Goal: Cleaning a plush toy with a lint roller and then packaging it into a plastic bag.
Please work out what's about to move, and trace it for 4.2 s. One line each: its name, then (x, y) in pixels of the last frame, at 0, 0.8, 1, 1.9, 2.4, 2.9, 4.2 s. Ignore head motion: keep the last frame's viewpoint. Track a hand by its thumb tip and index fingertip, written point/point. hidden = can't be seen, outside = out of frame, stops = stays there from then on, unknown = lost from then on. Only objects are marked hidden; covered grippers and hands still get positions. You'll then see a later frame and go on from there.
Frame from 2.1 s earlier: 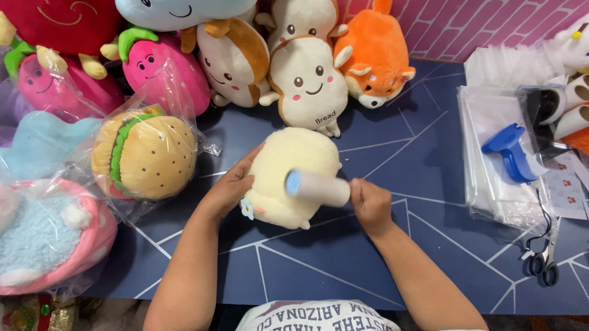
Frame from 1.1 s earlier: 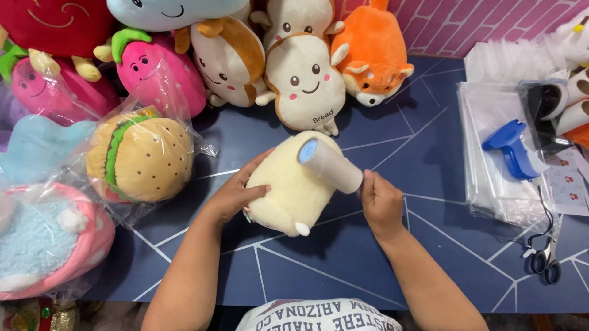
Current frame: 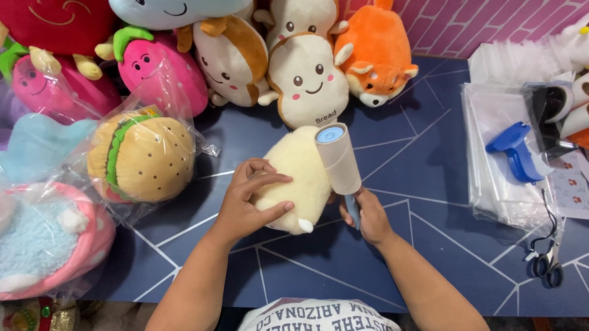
left hand: (291, 204)/(289, 180) (289, 194)/(277, 151) (266, 182)/(262, 145) (258, 166)/(263, 144) (255, 165)/(264, 154) (270, 178)/(277, 167) (252, 167)/(256, 147)
right hand: (358, 185)/(330, 197) (349, 197)/(339, 201) (347, 196)/(344, 202) (319, 219)/(328, 219) (323, 214)/(329, 219) (367, 180)/(356, 197) (337, 206)/(341, 211)

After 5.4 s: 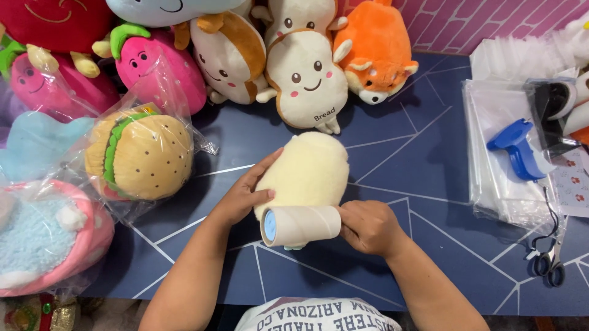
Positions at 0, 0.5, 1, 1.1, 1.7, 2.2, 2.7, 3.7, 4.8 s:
left hand: (274, 193)/(277, 150) (247, 176)/(258, 141) (238, 169)/(254, 144) (242, 171)/(255, 146) (248, 165)/(257, 144) (252, 165)/(257, 138) (242, 172)/(252, 135) (252, 170)/(246, 141) (245, 166)/(249, 138)
right hand: (328, 221)/(334, 217) (335, 208)/(342, 214) (344, 188)/(342, 202) (331, 206)/(336, 213) (323, 214)/(333, 221) (330, 210)/(330, 207) (348, 179)/(342, 189) (333, 200)/(328, 195) (326, 208)/(326, 208)

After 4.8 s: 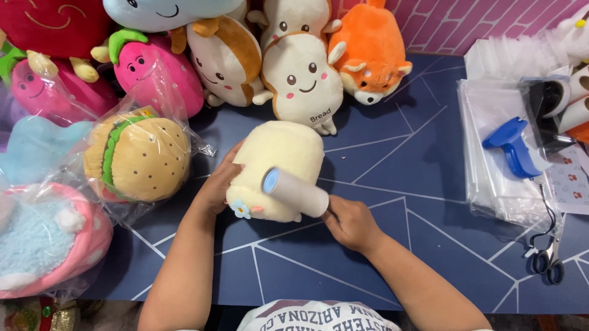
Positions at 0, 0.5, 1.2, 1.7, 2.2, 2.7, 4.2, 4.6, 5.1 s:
left hand: (243, 168)/(246, 140) (241, 164)/(245, 140) (250, 161)/(247, 138) (261, 184)/(256, 150) (295, 198)/(264, 160) (293, 196)/(262, 163) (265, 170)/(240, 149) (253, 166)/(228, 150) (249, 171)/(243, 139)
right hand: (323, 208)/(324, 208) (320, 211)/(322, 211) (343, 182)/(339, 199) (370, 177)/(347, 192) (349, 189)/(344, 204) (352, 185)/(349, 202) (339, 188)/(342, 196) (325, 203)/(333, 203) (347, 176)/(340, 204)

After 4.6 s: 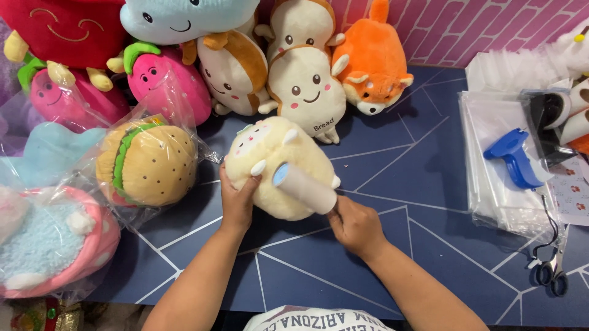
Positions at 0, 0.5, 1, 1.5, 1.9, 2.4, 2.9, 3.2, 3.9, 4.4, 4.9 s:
left hand: (258, 173)/(234, 157) (254, 177)/(248, 146) (266, 186)/(238, 144) (258, 182)/(252, 150) (264, 192)/(274, 198) (273, 187)/(262, 151) (253, 191)/(257, 157) (253, 189)/(260, 158) (268, 190)/(251, 163) (248, 190)/(255, 159) (252, 180)/(262, 159)
right hand: (328, 209)/(335, 210) (349, 183)/(342, 211) (316, 226)/(328, 235) (331, 207)/(334, 210) (356, 187)/(352, 186) (334, 208)/(336, 208) (323, 219)/(328, 221) (352, 186)/(346, 200) (329, 210)/(332, 209) (339, 205)/(334, 199) (349, 194)/(347, 193)

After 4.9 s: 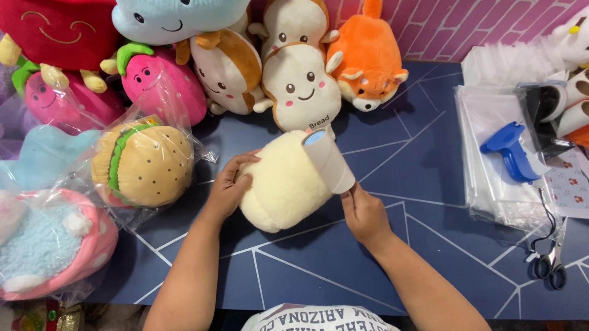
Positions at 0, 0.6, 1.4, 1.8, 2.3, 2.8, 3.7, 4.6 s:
left hand: (248, 178)/(258, 157) (263, 172)/(258, 149) (270, 200)/(246, 144) (255, 168)/(243, 145) (254, 205)/(258, 149) (298, 212)/(249, 163) (277, 203)/(234, 150) (294, 204)/(248, 156)
right hand: (345, 191)/(343, 190) (327, 204)/(330, 202) (370, 159)/(362, 167) (355, 174)/(346, 180) (344, 176)/(336, 184) (353, 192)/(343, 208) (340, 194)/(329, 209) (346, 198)/(347, 211)

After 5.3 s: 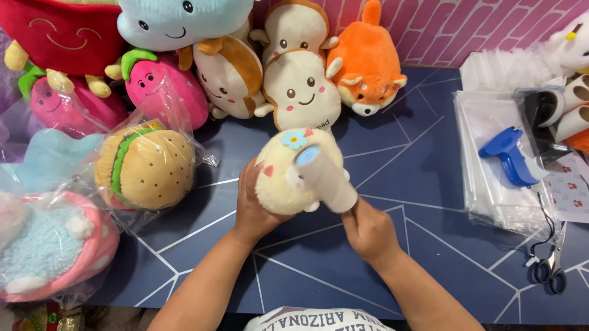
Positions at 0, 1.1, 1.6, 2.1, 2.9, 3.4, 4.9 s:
left hand: (299, 208)/(259, 164) (299, 205)/(267, 163) (300, 205)/(275, 162) (302, 207)/(281, 166) (295, 201)/(264, 158) (289, 199)/(256, 155) (297, 201)/(269, 157)
right hand: (344, 206)/(350, 211) (321, 215)/(326, 207) (338, 203)/(341, 198) (352, 193)/(358, 188) (316, 215)/(322, 208) (310, 215)/(318, 211) (343, 195)/(347, 192)

